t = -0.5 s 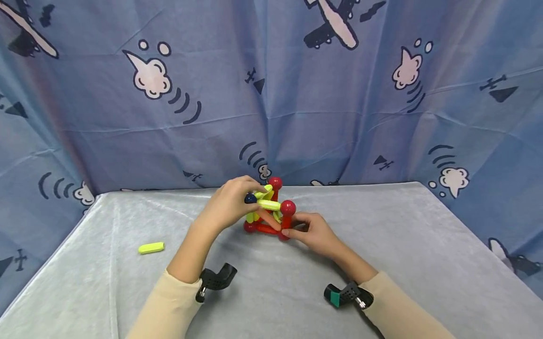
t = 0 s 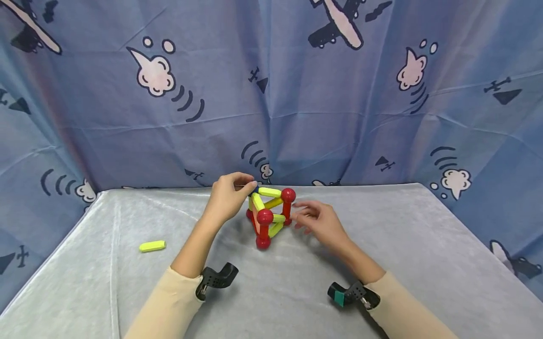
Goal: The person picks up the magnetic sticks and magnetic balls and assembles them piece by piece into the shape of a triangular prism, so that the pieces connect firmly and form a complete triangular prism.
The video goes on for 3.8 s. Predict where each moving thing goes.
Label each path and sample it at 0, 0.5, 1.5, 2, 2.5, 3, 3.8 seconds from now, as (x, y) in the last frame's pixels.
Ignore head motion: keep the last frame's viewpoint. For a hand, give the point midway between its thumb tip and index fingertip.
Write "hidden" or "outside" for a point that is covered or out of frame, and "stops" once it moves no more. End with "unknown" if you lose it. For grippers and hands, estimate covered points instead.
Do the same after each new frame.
yellow-green magnetic stick: (257, 202) (267, 194) stops
yellow-green magnetic stick: (152, 246) (152, 246) (152, 245) (181, 227) (249, 196) (279, 201) hidden
left hand: (267, 182) (282, 199) (170, 250) (196, 230) (261, 200) (288, 204) unknown

